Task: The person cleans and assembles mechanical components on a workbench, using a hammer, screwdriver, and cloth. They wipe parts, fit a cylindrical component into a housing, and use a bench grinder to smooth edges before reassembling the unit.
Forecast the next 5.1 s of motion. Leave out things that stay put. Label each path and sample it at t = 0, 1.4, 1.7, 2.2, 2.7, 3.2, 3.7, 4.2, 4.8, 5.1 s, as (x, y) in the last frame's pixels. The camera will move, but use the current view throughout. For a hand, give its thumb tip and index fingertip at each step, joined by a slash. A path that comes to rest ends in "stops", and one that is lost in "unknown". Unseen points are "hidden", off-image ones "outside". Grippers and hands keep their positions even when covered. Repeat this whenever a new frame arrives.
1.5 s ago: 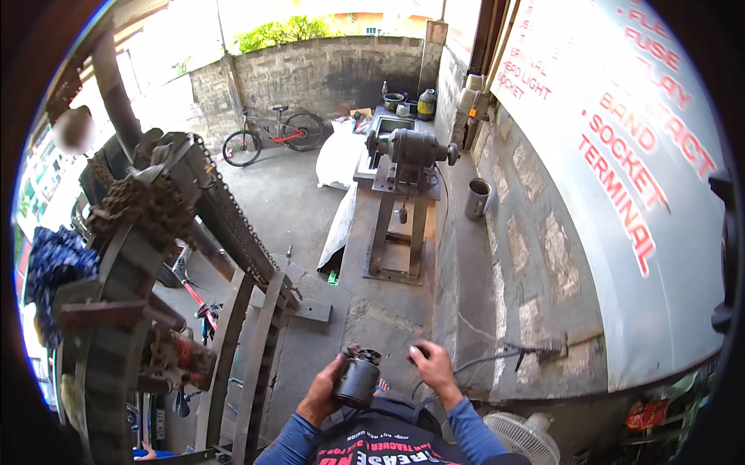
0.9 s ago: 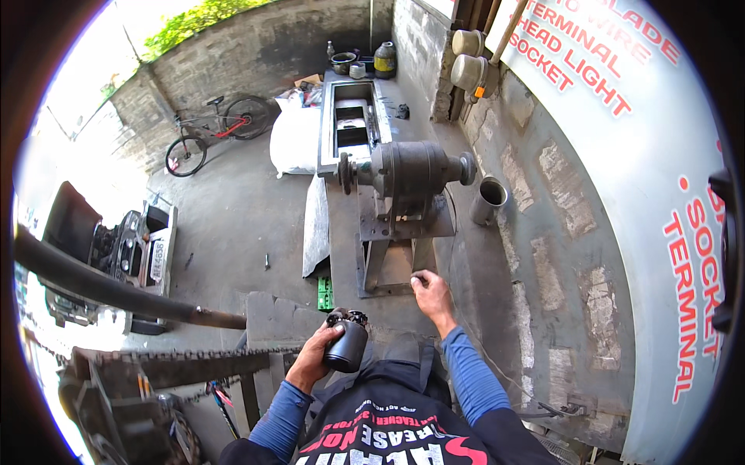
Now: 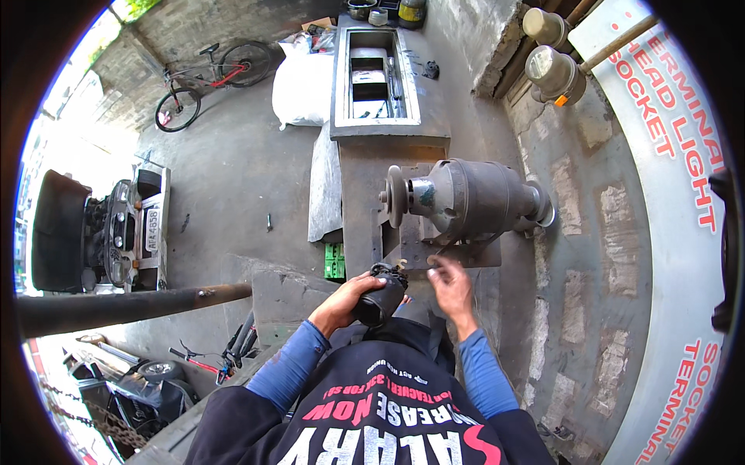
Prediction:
black cylindrical motor housing with brush holder: (380, 295) (387, 282) (387, 274) (390, 277) (391, 277) (383, 282) (377, 272) (370, 255) (376, 247) (375, 246)
left hand: (383, 279)/(391, 276) (387, 258)/(396, 267) (388, 252)/(397, 261) (389, 251)/(400, 258) (389, 256)/(399, 261) (376, 270)/(389, 259) (386, 287)/(375, 254) (382, 268)/(358, 234) (394, 262)/(366, 230) (394, 263)/(365, 228)
right hand: (430, 272)/(432, 257) (401, 240)/(399, 244) (401, 236)/(400, 237) (403, 236)/(402, 239) (403, 239)/(402, 239) (396, 254)/(391, 250) (407, 258)/(402, 257) (402, 255)/(400, 253) (402, 237)/(402, 240) (401, 238)/(401, 241)

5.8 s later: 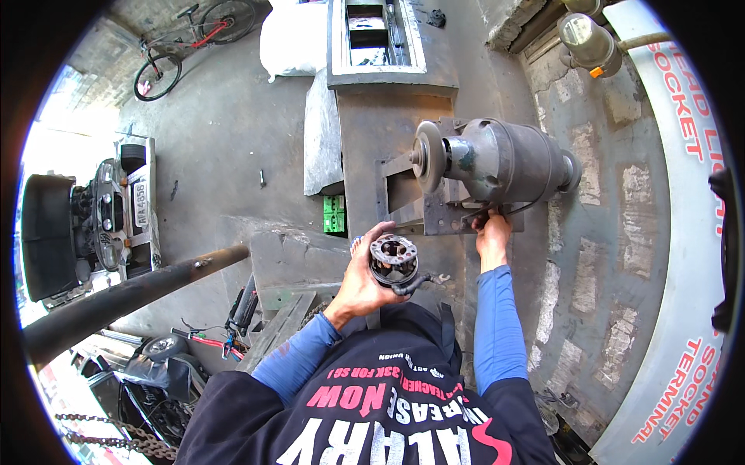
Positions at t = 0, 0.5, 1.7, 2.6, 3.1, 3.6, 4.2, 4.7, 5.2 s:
black cylindrical motor housing with brush holder: (393, 262) (480, 363) outside outside outside outside outside outside outside
left hand: (407, 295)/(390, 225) (474, 391)/(500, 328) outside outside outside outside outside outside outside
right hand: (491, 202)/(487, 203) (480, 318)/(475, 312) outside outside outside outside outside outside outside

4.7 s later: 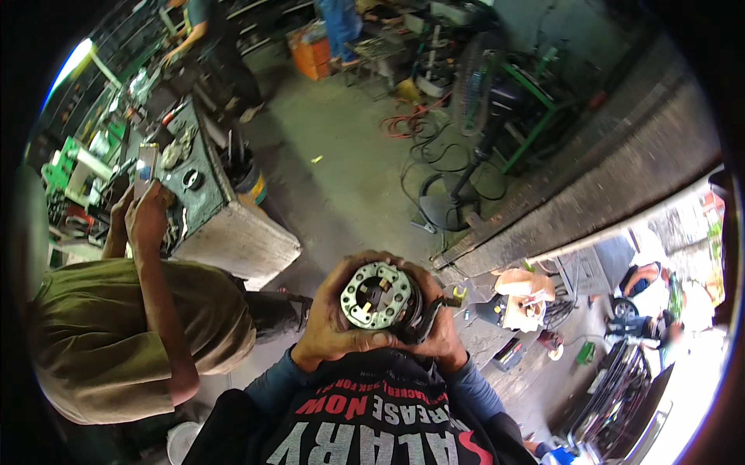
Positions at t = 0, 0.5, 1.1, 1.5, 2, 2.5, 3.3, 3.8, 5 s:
black cylindrical motor housing with brush holder: (381, 298) (309, 139) (262, 72) (232, 66) (198, 89) (177, 112) (169, 103) stops
thin flat metal blade: hidden hidden hidden hidden hidden hidden (184, 110) (176, 104) (155, 83)
left hand: (388, 341)/(384, 256) (314, 136)/(299, 114) (260, 54)/(252, 68) (230, 49)/(218, 77) (207, 71)/(196, 92) (187, 95)/(175, 121) (176, 87)/(164, 112) (175, 87)/(161, 112) (175, 90)/(156, 109)
right hand: (377, 334)/(396, 265) (325, 176)/(319, 129) (277, 86)/(266, 78) (249, 63)/(235, 77) (212, 78)/(201, 95) (190, 106)/(190, 107) (187, 111)/(187, 109) (178, 99)/(179, 98) (165, 74)/(156, 76)

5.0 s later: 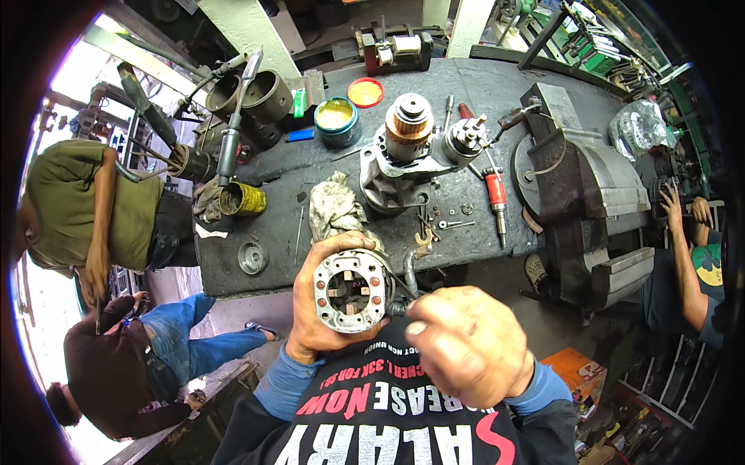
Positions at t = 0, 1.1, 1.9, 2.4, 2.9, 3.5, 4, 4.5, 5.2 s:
black cylindrical motor housing with brush holder: (353, 292) (344, 282) (384, 284) (396, 290) (392, 295) (370, 297) (361, 275) (360, 261) (356, 263)
thin flat metal blade: (404, 292) (390, 283) (460, 288) (462, 271) (464, 292) (432, 301) (405, 276) (401, 260) (399, 267)
left hand: (386, 320)/(357, 240) (380, 311)/(343, 231) (401, 315)/(364, 248) (410, 325)/(370, 261) (408, 331)/(382, 269) (390, 316)/(371, 265) (377, 295)/(365, 252) (376, 287)/(364, 242) (373, 289)/(363, 242)
right hand: (407, 351)/(410, 324) (385, 340)/(399, 327) (457, 291)/(469, 259) (446, 269)/(441, 269) (439, 286)/(441, 280) (416, 301)/(421, 286) (392, 275)/(394, 264) (391, 258)/(394, 249) (374, 259)/(381, 245)

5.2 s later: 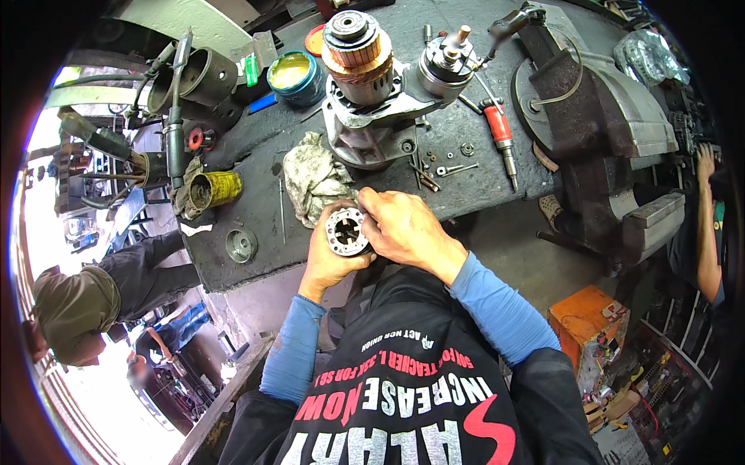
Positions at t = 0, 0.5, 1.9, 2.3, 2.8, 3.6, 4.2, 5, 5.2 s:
black cylindrical motor housing with brush holder: (348, 231) (349, 228) (348, 234) (350, 233) (349, 234) (350, 234) (350, 219) (347, 241) (345, 256)
thin flat metal blade: (394, 232) (393, 238) hidden hidden hidden hidden (399, 227) (495, 208) (495, 212)
left hand: (372, 257)/(352, 206) (372, 257)/(355, 207) (370, 258)/(353, 210) (370, 258)/(353, 210) (370, 258)/(353, 210) (371, 258)/(354, 209) (376, 245)/(350, 198) (388, 277)/(345, 205) (381, 300)/(347, 214)
right hand: (365, 225)/(370, 207) (387, 239)/(390, 229) (376, 247)/(375, 230) (377, 244)/(376, 227) (379, 242)/(379, 227) (380, 241)/(375, 227) (391, 221)/(391, 214) (472, 199)/(474, 196) (470, 203)/(472, 200)

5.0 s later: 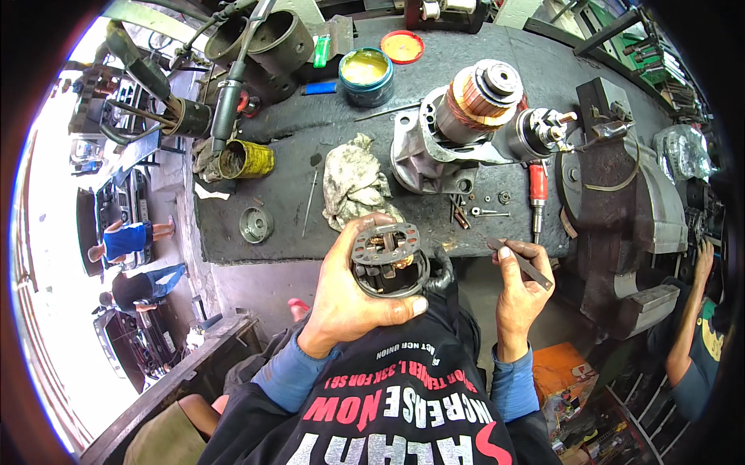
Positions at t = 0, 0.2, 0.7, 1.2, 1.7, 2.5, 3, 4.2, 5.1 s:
black cylindrical motor housing with brush holder: (389, 260) (386, 275) (392, 292) (381, 311) (358, 316) (312, 299) (313, 245) (348, 37) (510, 24)
thin flat metal blade: (521, 263) (520, 266) (524, 267) (554, 247) (536, 208) hidden hidden hidden hidden
dirty white rag: (355, 183) (355, 183) (355, 183) (355, 183) (355, 183) (346, 182) (352, 164) (368, 203) (368, 203)
left hand: (422, 307)/(393, 224) (413, 327)/(394, 233) (418, 347)/(396, 242) (395, 368)/(390, 247) (342, 376)/(386, 253) (262, 287)/(320, 252) (256, 218)/(319, 210) (278, 52)/(316, 8) (494, 83)/outside
right hand: (504, 249)/(506, 246) (501, 252)/(504, 250) (505, 253)/(507, 250) (539, 232)/(536, 229) (550, 216)/(534, 211) (363, 198)/(359, 187) (363, 206)/(363, 193) (499, 192)/(523, 148) (495, 185)/(516, 140)

